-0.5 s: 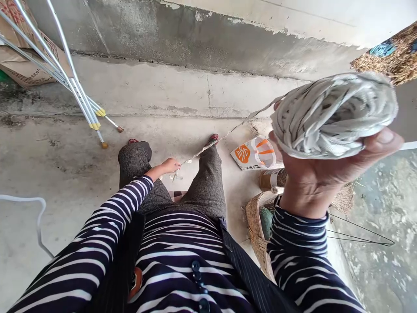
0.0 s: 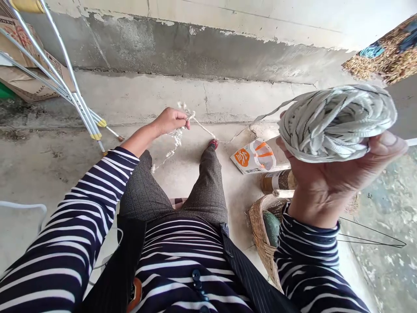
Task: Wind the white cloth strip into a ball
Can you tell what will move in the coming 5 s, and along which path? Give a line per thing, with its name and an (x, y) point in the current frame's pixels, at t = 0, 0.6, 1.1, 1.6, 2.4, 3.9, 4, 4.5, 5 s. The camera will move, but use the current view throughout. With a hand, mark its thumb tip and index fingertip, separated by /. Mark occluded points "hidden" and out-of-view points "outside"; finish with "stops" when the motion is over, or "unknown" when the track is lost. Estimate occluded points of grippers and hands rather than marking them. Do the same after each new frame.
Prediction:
ball of white cloth strip: (338, 123) (280, 126) (246, 132) (338, 91) (402, 77) (288, 107) (252, 120) (226, 145) (239, 141)
left hand: (185, 123)/(187, 127) (201, 132)/(204, 129) (218, 133)/(215, 147) (183, 161)/(184, 168) (168, 162)/(170, 164) (178, 155)/(178, 147) (188, 146)/(188, 137) (208, 137)/(206, 145) (188, 153)/(191, 159)
right hand: (379, 128)/(375, 118) (306, 123)/(296, 100) (266, 123)/(251, 116) (378, 80)/(362, 91) outside (315, 95)/(314, 76) (271, 113)/(270, 94) (238, 143)/(230, 126) (254, 137)/(245, 123)

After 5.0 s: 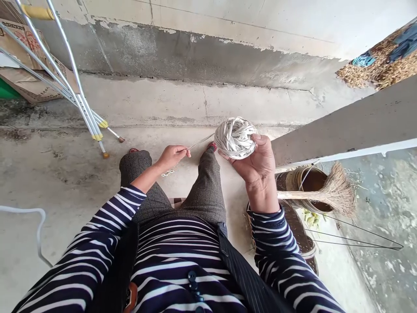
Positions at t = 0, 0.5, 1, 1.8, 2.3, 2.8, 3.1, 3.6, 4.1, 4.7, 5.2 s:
ball of white cloth strip: (235, 138) (243, 150) (210, 157) (214, 159) (207, 159) (210, 155) (208, 153) (203, 152) (204, 149) (212, 146) (228, 138)
left hand: (187, 152)/(191, 158) (178, 161)/(180, 164) (208, 159)/(207, 150) (196, 159)/(196, 164) (187, 157)/(188, 160) (187, 159)/(186, 162) (189, 169)/(187, 173) (182, 167)/(183, 170) (182, 161)/(182, 164) (180, 161)/(181, 166) (177, 163)/(176, 164)
right hand: (250, 134)/(241, 122) (252, 153)/(246, 128) (212, 159)/(211, 147) (220, 160)/(214, 147) (216, 165)/(209, 147) (216, 160)/(211, 145) (211, 158)/(213, 143) (208, 157)/(205, 140) (209, 153)/(207, 138) (218, 153)/(220, 132) (233, 146)/(232, 126)

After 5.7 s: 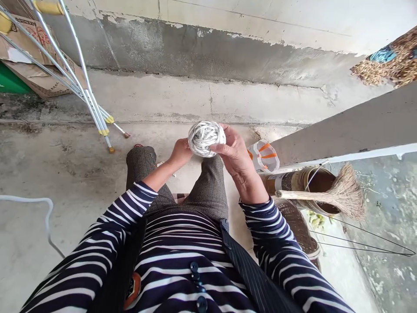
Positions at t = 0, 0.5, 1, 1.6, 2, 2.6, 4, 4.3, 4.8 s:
ball of white cloth strip: (207, 139) (210, 133) (212, 118) (191, 165) (188, 175) (219, 172) (228, 169) (213, 163) (205, 171)
right hand: (208, 146)/(215, 131) (211, 139)/(219, 125) (206, 130)/(220, 113) (192, 171)/(192, 156) (186, 178)/(189, 167) (226, 177)/(216, 156) (239, 175)/(228, 151) (219, 166)/(213, 150) (211, 173)/(203, 160)

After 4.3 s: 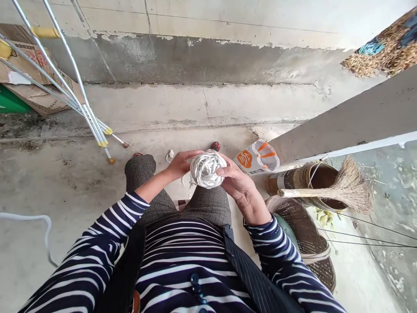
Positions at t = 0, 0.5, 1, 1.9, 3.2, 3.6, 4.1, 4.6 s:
ball of white cloth strip: (208, 170) (201, 178) (203, 171) (200, 179) (199, 183) (199, 183) (202, 179) (198, 177)
left hand: (205, 163)/(207, 157) (188, 137)/(189, 143) (189, 157)/(187, 158) (190, 158)/(183, 167) (182, 156)/(176, 166) (194, 174)/(197, 173) (188, 171)/(185, 179) (184, 159)/(185, 160)
right hand: (214, 173)/(207, 156) (207, 180)/(198, 167) (204, 171)/(201, 163) (199, 182)/(196, 169) (199, 186)/(194, 175) (200, 183)/(193, 176) (201, 180)/(197, 171) (199, 179)/(194, 168)

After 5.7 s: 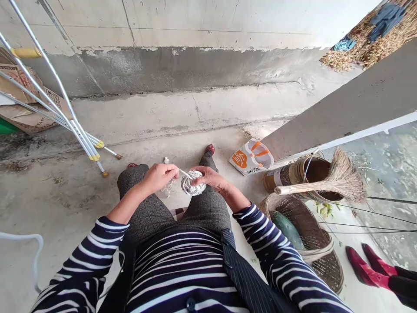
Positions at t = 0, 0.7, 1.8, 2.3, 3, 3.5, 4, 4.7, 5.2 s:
ball of white cloth strip: (194, 183) (198, 176) (195, 181) (194, 180) (184, 171) (182, 158) (183, 143) (190, 122) (244, 89)
left hand: (177, 171)/(177, 180) (180, 169)/(177, 181) (179, 165)/(176, 173) (182, 176)/(183, 175) (185, 170)/(181, 174) (179, 161)/(173, 168) (174, 159)/(175, 164) (175, 173)/(177, 173) (166, 169)/(165, 167)
right hand: (191, 185)/(189, 175) (196, 180)/(195, 168) (195, 185)/(190, 173) (198, 181)/(190, 172) (188, 175)/(183, 158) (185, 164)/(183, 146) (186, 144)/(185, 127) (199, 125)/(190, 105) (260, 90)/(263, 88)

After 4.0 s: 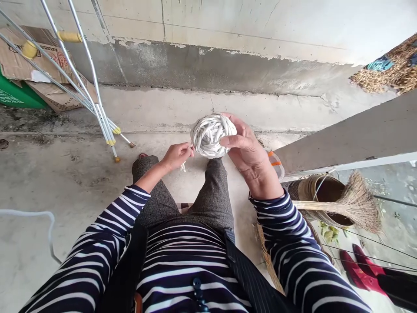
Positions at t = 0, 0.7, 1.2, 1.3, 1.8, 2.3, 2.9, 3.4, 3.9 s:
ball of white cloth strip: (214, 136) (231, 116) (288, 92) (293, 91) (330, 78) (227, 120) (237, 117) (264, 103) (268, 104)
left hand: (191, 152)/(191, 157) (187, 167)/(189, 167) (179, 162)/(178, 160) (178, 159)/(176, 157) (165, 149)/(165, 152) (179, 137)/(181, 130) (197, 153)/(199, 161) (186, 160)/(190, 164) (175, 164)/(179, 162)
right hand: (219, 137)/(217, 121) (241, 119)/(234, 100) (306, 95)/(308, 93) (314, 93)/(315, 97) (357, 79)/(392, 34) (234, 120)/(229, 109) (246, 111)/(240, 107) (287, 94)/(278, 93) (288, 96)/(284, 86)

